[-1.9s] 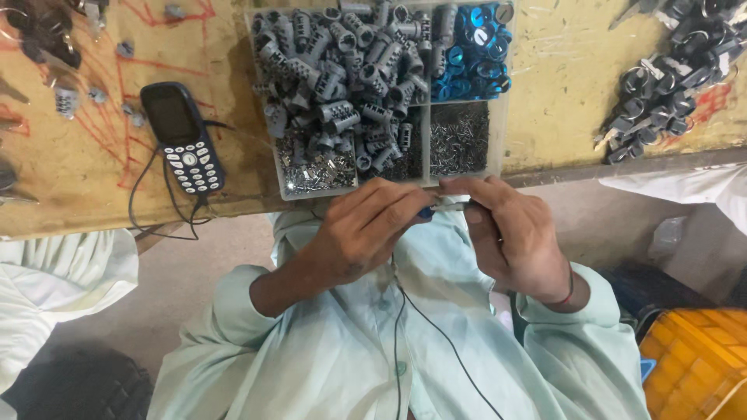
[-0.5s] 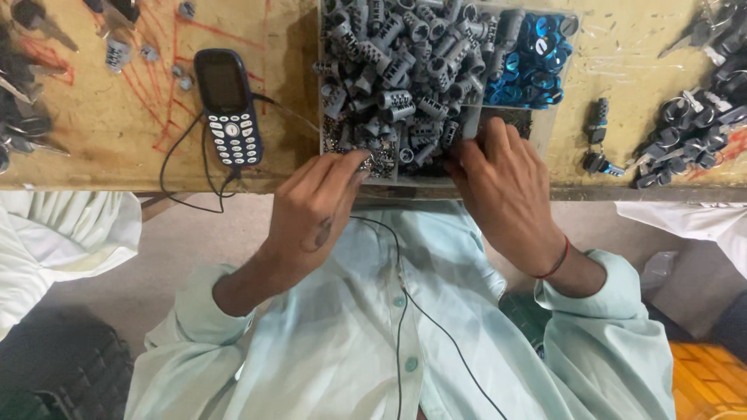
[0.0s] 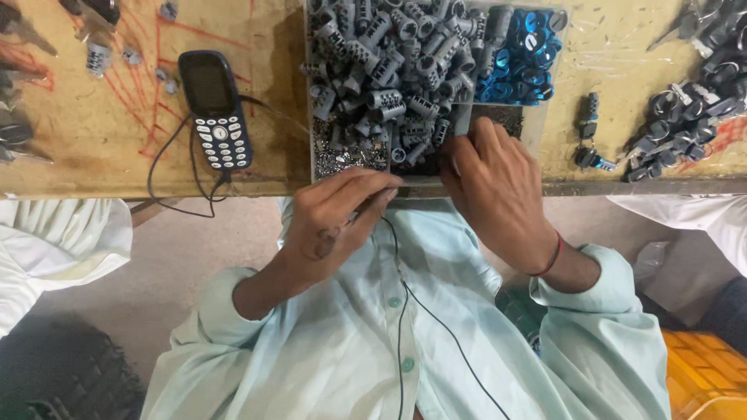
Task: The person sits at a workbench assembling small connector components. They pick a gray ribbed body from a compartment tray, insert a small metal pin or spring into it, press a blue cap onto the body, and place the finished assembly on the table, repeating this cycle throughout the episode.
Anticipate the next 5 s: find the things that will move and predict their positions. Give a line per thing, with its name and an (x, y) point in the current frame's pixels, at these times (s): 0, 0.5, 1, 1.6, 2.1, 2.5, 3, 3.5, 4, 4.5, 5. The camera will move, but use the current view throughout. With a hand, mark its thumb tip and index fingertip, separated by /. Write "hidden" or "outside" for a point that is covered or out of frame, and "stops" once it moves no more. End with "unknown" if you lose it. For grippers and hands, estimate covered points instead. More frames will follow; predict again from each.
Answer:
gray ribbed cylinder body: hidden hidden hidden hidden hidden hidden hidden hidden hidden (452, 214) (436, 202)
left hand: (389, 195)/(392, 180) (423, 194)/(432, 176) (432, 190)/(445, 174) (438, 201)/(434, 188) (427, 210)/(427, 204) (435, 203)/(433, 192) (439, 205)/(443, 196) (427, 235)/(432, 220) (429, 224)/(428, 220) (435, 223)/(430, 218) (429, 207)/(418, 205)
right hand: (445, 161)/(456, 155) (468, 167)/(468, 167) (453, 186)/(455, 181) (446, 191)/(462, 183) (496, 160)/(507, 154) (482, 183)/(493, 174) (450, 211)/(460, 203) (441, 227)/(445, 221) (446, 156)/(455, 136) (449, 214)/(462, 193) (455, 209)/(445, 195)

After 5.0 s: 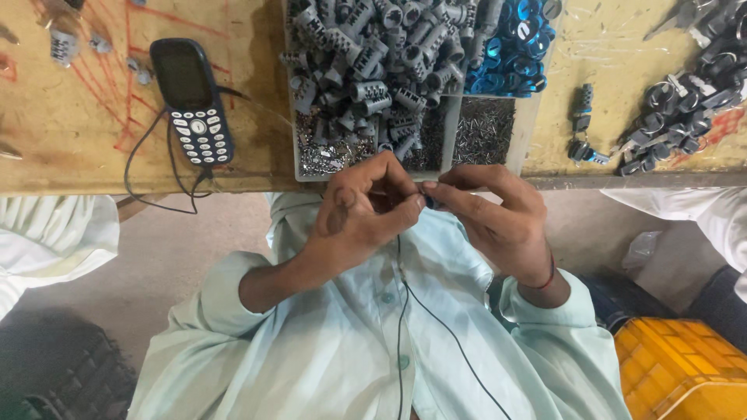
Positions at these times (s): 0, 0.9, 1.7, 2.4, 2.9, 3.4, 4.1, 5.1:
key ring with blue-capped lock cylinders: (582, 131) (582, 131) (582, 131) (594, 125) (595, 100) (577, 110) (602, 97) (602, 97)
gray ribbed cylinder body: (428, 196) (432, 204) (429, 206) (432, 211) (437, 221) (436, 213) (441, 225) (444, 236)
blue metal cap: hidden (530, 74) (435, 206) (445, 215) (451, 226) (449, 217) (454, 230) (458, 238)
left hand: (421, 202)/(411, 200) (428, 218)/(432, 205) (433, 222)/(438, 207) (440, 228)/(451, 202) (442, 239)/(456, 215) (440, 227)/(453, 202) (442, 239)/(461, 217) (433, 238)/(450, 214)
right hand: (448, 203)/(438, 190) (532, 74)/(532, 69) (448, 209)/(459, 185) (586, 143)/(607, 146) (587, 109)/(612, 101) (601, 113)/(610, 93) (473, 252)/(477, 233) (446, 252)/(469, 214)

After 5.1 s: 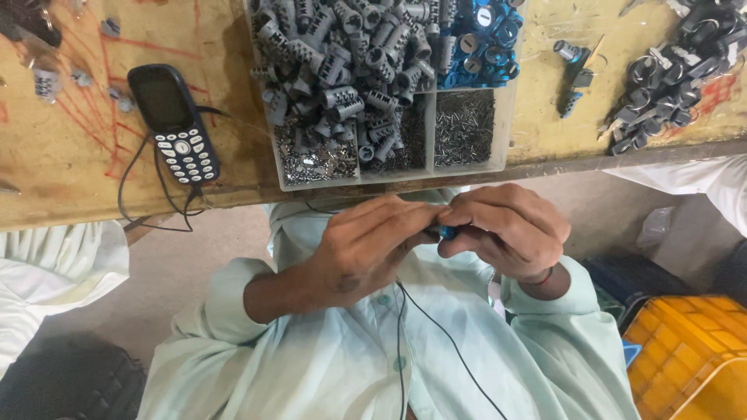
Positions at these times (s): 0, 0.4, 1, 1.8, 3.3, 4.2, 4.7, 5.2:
key ring with blue-capped lock cylinders: (575, 76) (575, 76) (575, 76) (575, 76) (575, 76) (621, 100) (488, 220) (464, 210)
gray ribbed cylinder body: (433, 231) (432, 218) (406, 205) (429, 210) (428, 218) (429, 216) (425, 208) (422, 200)
blue metal cap: (447, 232) (440, 220) (418, 205) (442, 213) (442, 220) (441, 217) (439, 208) (437, 200)
left hand: (423, 234)/(435, 208) (403, 217)/(416, 197) (413, 205)/(413, 188) (436, 220)/(443, 187) (430, 232)/(437, 182) (437, 225)/(448, 203) (406, 218)/(432, 194) (423, 210)/(427, 176)
right hand: (437, 247)/(456, 207) (433, 221)/(460, 198) (562, 137)/(562, 123) (445, 223)/(446, 198) (473, 234)/(476, 172) (656, 108)/(658, 112) (465, 229)/(484, 201) (464, 206)/(464, 158)

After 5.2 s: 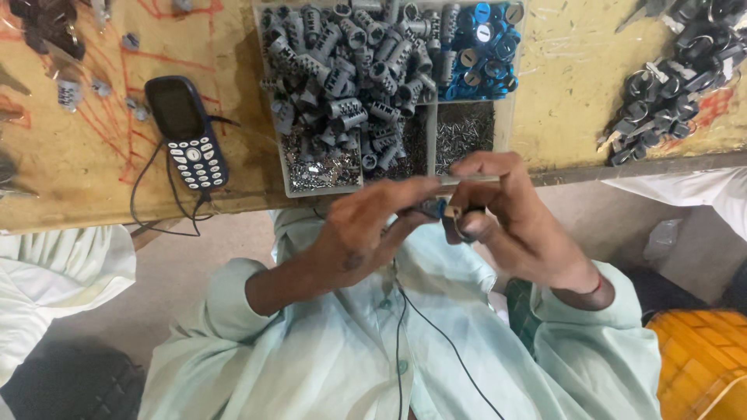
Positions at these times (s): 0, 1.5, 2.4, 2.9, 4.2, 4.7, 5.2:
left hand: (425, 218)/(429, 184) (316, 193)/(321, 174) (391, 195)/(389, 180) (388, 193)/(390, 181) (417, 219)/(431, 210) (411, 207)/(425, 194) (399, 187)/(411, 179)
right hand: (465, 215)/(466, 167) (435, 163)/(439, 154) (440, 165)/(441, 157) (425, 169)/(430, 152) (442, 224)/(429, 215) (434, 208)/(426, 207) (433, 175)/(430, 158)

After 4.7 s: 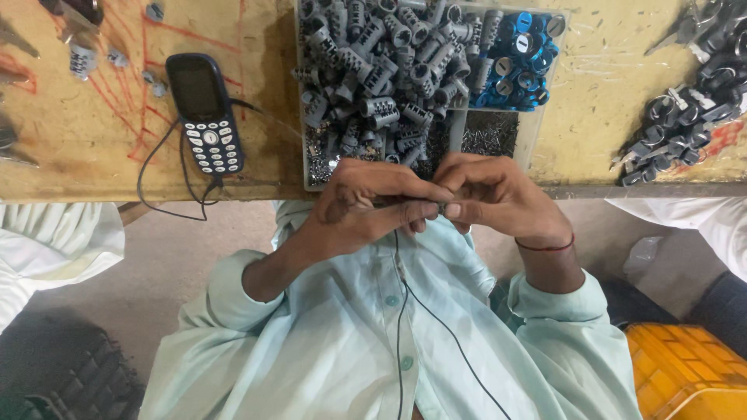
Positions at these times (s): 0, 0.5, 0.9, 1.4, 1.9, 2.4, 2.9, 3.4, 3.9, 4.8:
gray ribbed cylinder body: hidden hidden hidden hidden hidden hidden hidden (450, 215) (444, 212) (437, 228)
left hand: (427, 209)/(442, 198) (419, 189)/(431, 181) (428, 207)/(431, 198) (426, 202)/(427, 193) (427, 200)/(435, 195) (431, 216)/(434, 206) (414, 235)/(418, 229) (431, 224)/(428, 219) (427, 218)/(419, 213) (423, 231)/(409, 229)
right hand: (449, 212)/(441, 210) (451, 179)/(449, 161) (445, 205)/(445, 174) (507, 155)/(506, 151) (440, 215)/(448, 205) (445, 209)/(465, 198) (435, 209)/(438, 195) (441, 215)/(460, 200) (454, 204)/(440, 191) (442, 224)/(434, 212)

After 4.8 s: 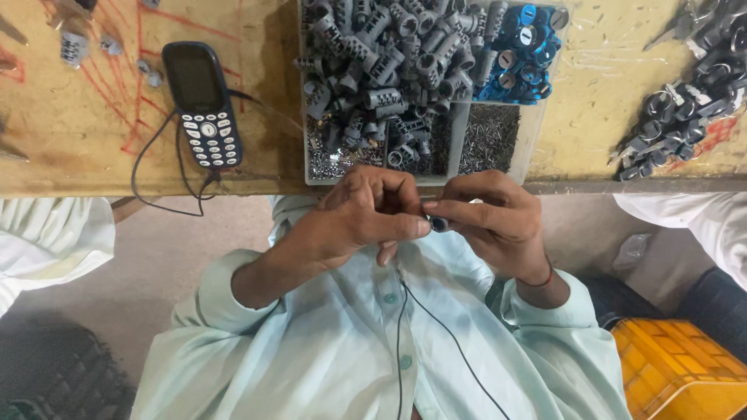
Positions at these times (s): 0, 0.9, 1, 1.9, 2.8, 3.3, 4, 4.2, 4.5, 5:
gray ribbed cylinder body: (438, 223) (434, 195) (428, 199) hidden (427, 206) (482, 166) (574, 99) stops
blue metal cap: hidden hidden hidden (433, 201) (442, 211) (492, 174) (578, 112) stops
black-headed keys on a ring: hidden hidden hidden hidden (715, 87) (443, 222) (581, 129) stops
left hand: (424, 226)/(410, 225) (429, 203)/(428, 182) (427, 209)/(429, 191) (425, 217)/(429, 207) (435, 221)/(453, 199) (419, 227)/(438, 207) (332, 177)/(336, 164) (353, 183)/(345, 175) (399, 188)/(401, 176) (430, 195)/(437, 176)
right hand: (441, 220)/(434, 207) (431, 221)/(434, 179) (488, 114)/(489, 102) (451, 202)/(456, 184) (701, 88)/(675, 92) (455, 226)/(440, 182) (444, 158)/(447, 143) (446, 159)/(449, 150) (467, 161)/(464, 163) (445, 184)/(445, 185)

